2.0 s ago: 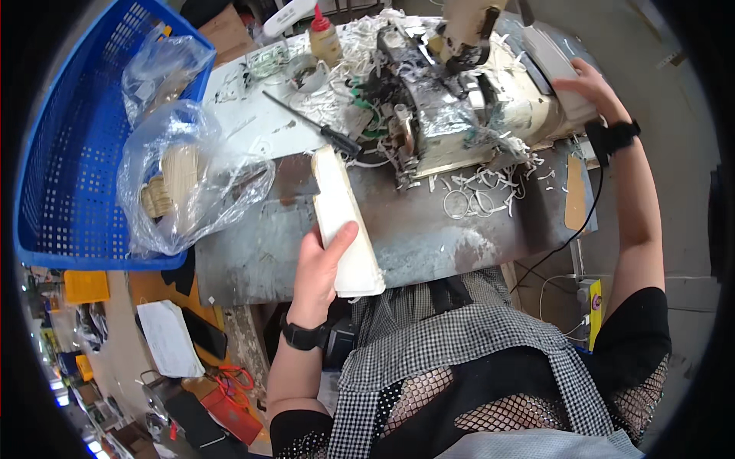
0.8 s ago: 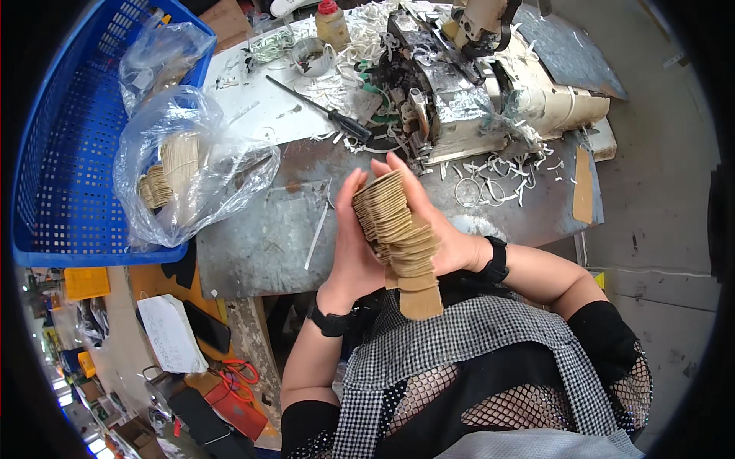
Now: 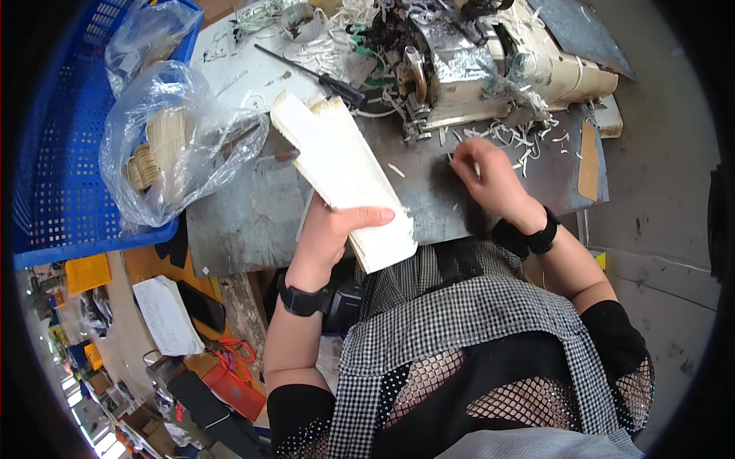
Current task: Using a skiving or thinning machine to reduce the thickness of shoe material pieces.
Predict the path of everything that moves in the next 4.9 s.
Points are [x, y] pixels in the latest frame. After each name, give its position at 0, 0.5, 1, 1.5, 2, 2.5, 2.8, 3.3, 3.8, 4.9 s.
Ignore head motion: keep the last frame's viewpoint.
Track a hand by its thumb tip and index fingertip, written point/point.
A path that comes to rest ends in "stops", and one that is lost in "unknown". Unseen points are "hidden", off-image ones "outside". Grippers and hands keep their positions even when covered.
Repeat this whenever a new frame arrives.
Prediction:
stack of white-faced shoe pieces: [345, 181] [373, 198] [393, 195] [375, 195] [388, 170] [435, 115] [487, 31] [268, 158] [338, 279] [248, 127]
clear plastic bag with pale bundles: [175, 143] [175, 143] [175, 143] [175, 143] [175, 143] [162, 148] [135, 156] [88, 229] [98, 250] [153, 159]
thin rubber band: [452, 157] [423, 177] [359, 220] [371, 233] [373, 180] [425, 142] [509, 85] [356, 212] [368, 267] hidden
left hand: [387, 213]/[376, 177] [391, 248]/[410, 177] [395, 229]/[385, 166] [382, 242]/[395, 205] [385, 238]/[368, 172] [117, 205]/[101, 178] [96, 216]/[53, 178] unknown
right hand: [457, 162]/[462, 158] [416, 129]/[394, 155] [446, 286]/[393, 296] [432, 283]/[389, 283] [384, 197]/[368, 152] [458, 149]/[412, 108] [531, 118]/[460, 20] [350, 289]/[259, 111] [371, 312]/[325, 230] [196, 115]/[234, 118]

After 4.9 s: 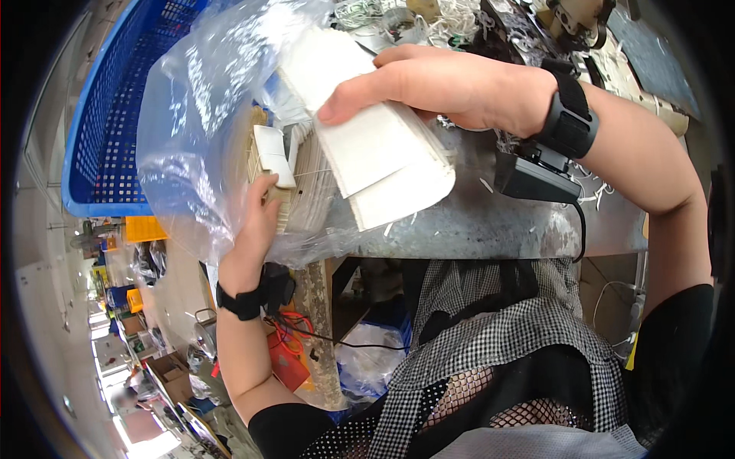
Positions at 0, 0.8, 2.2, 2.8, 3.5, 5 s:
stack of white-faced shoe pieces: [367, 132] [269, 164] [254, 262] [323, 281] [350, 328] [363, 410]
clear plastic bag with pale bundles: [247, 138] [241, 157] [148, 265] [217, 409] [290, 376] [346, 408]
left hand: [277, 199]/[273, 172] [297, 274]/[283, 249] unknown
right hand: [325, 116]/[348, 118] [217, 157]/[243, 151] unknown

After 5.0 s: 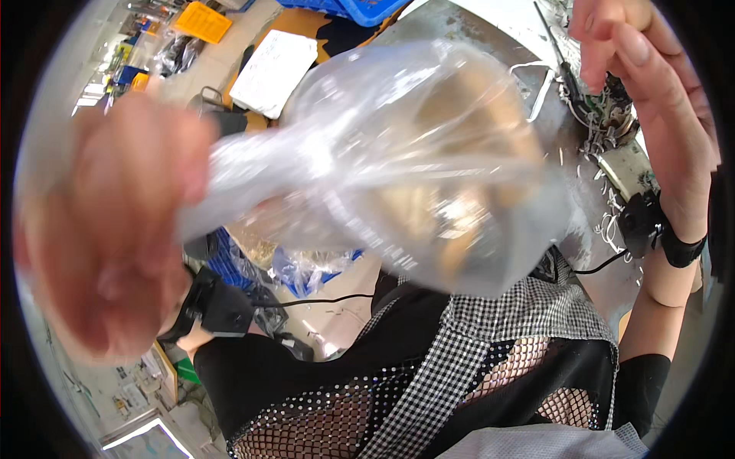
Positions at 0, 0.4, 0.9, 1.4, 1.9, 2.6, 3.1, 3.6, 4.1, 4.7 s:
stack of white-faced shoe pieces: [465, 166] [311, 268] [309, 264] hidden hidden hidden hidden hidden hidden hidden
clear plastic bag with pale bundles: [413, 166] [289, 273] [297, 268] hidden hidden hidden hidden hidden hidden hidden
left hand: [64, 216]/[97, 275] [144, 268]/[163, 287] [217, 266]/[224, 267] [275, 251]/[273, 246] [366, 177]/[364, 176] [417, 154]/[417, 153] [441, 159]/[441, 154] [416, 39]/[414, 41] outside [233, 29]/[236, 27]
right hand: [632, 100]/[603, 108] [572, 104]/[551, 116] [480, 103]/[482, 118] [541, 204]/[539, 200] [669, 237]/[677, 236] [684, 210]/[677, 222] [692, 136]/[693, 134] [690, 185]/[691, 177] [691, 191]/[694, 185] [687, 207]/[692, 196]

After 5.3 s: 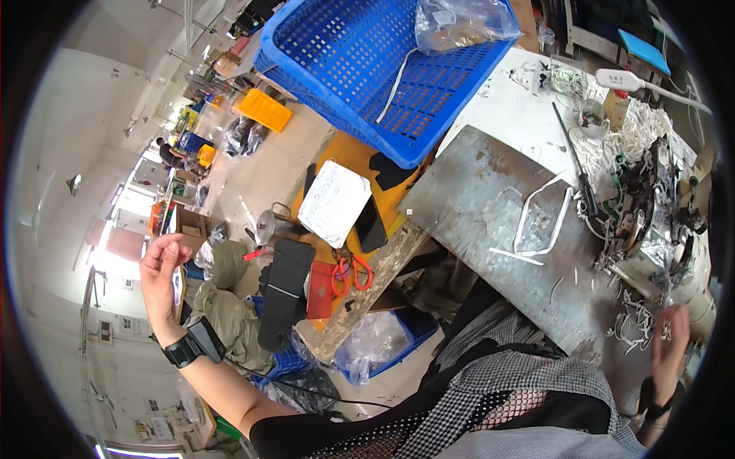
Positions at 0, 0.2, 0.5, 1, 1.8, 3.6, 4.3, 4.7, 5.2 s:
clear plastic bag with tan bundles: [462, 23] [462, 23] [462, 23] [462, 23] [462, 23] [489, 118] [496, 210] [502, 191] [494, 214]
banded bundle of tan shoe pieces: hidden hidden hidden hidden hidden hidden [496, 163] [480, 193] [502, 172]
left hand: [175, 236]/[181, 229] [195, 238]/[200, 229] [248, 271]/[249, 245] [269, 263]/[273, 236] [280, 47]/[293, 45] [508, 196]/[515, 191] [489, 237]/[492, 219] [372, 170]/[371, 173] [462, 223]/[479, 199]
right hand: [662, 341]/[666, 322] [605, 398]/[611, 381] [583, 414]/[588, 401] [567, 425]/[572, 414] outside [581, 360]/[590, 349] [506, 243]/[517, 217] [600, 190]/[609, 187] [516, 232]/[510, 211]

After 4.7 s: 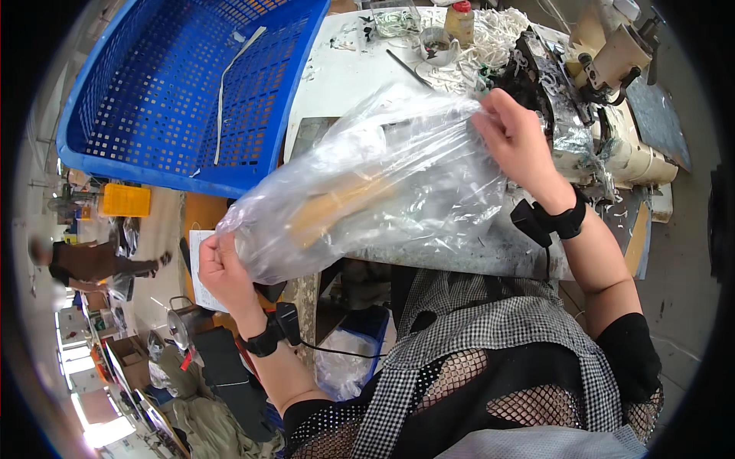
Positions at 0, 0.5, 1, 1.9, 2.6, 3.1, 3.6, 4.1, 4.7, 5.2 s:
clear plastic bag with tan bundles: [367, 184] [371, 210] [380, 204] [365, 201] [398, 217] [368, 214] [303, 157] stops
banded bundle of tan shoe pieces: [345, 197] [356, 165] [356, 165] [361, 157] [397, 166] [604, 132] [462, 198] [440, 191] [363, 124] [387, 131]
stack of tan shoe pieces: hidden hidden [325, 212] [325, 212] [325, 212] [325, 212] [351, 193] [354, 202] [115, 155] [429, 162]
left hand: [227, 234]/[228, 237] [344, 235]/[347, 202] [343, 272]/[336, 262] [285, 245]/[274, 230] [355, 213]/[340, 176] [260, 226]/[243, 202] [346, 208]/[346, 189] [328, 219]/[336, 186] [191, 102]/[132, 78] [419, 138]/[428, 123]
right hand: [477, 119]/[485, 111] [406, 211]/[387, 196] [451, 137]/[456, 120] [370, 171]/[365, 142] [422, 182]/[402, 176] [634, 225]/[568, 118] [546, 289]/[464, 190] [449, 211]/[443, 196] [370, 146]/[382, 118] [436, 230]/[458, 136]

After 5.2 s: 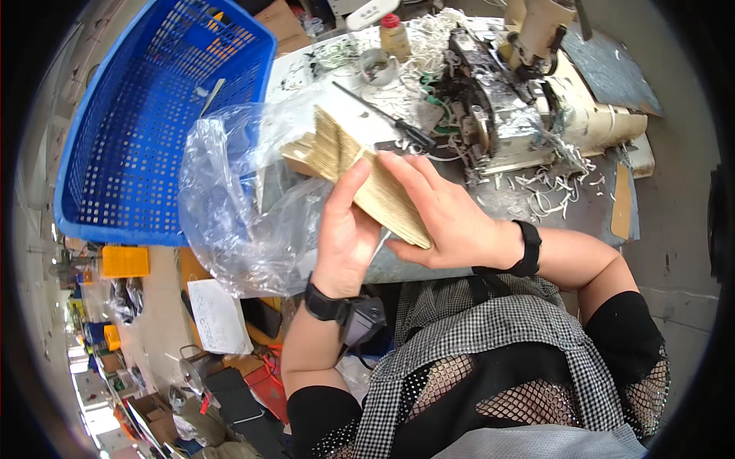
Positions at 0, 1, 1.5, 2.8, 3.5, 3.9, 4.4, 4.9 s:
stack of tan shoe pieces: [367, 184] [440, 208] [458, 226] [531, 200] [560, 218] [571, 198] [550, 167] [505, 137]
left hand: [355, 164]/[367, 146] [434, 220]/[439, 207] [446, 238]/[390, 184] [501, 236]/[498, 198] [362, 84]/[366, 69] [534, 242]/[548, 169] [520, 187]/[516, 163] [468, 116]/[459, 132]
right hand: [391, 245]/[388, 153] [508, 219]/[520, 180] [500, 244]/[486, 206] [532, 207]/[518, 189] [581, 227]/[572, 206] [574, 206]/[564, 185] [556, 166]/[540, 154] [577, 154]/[584, 134]

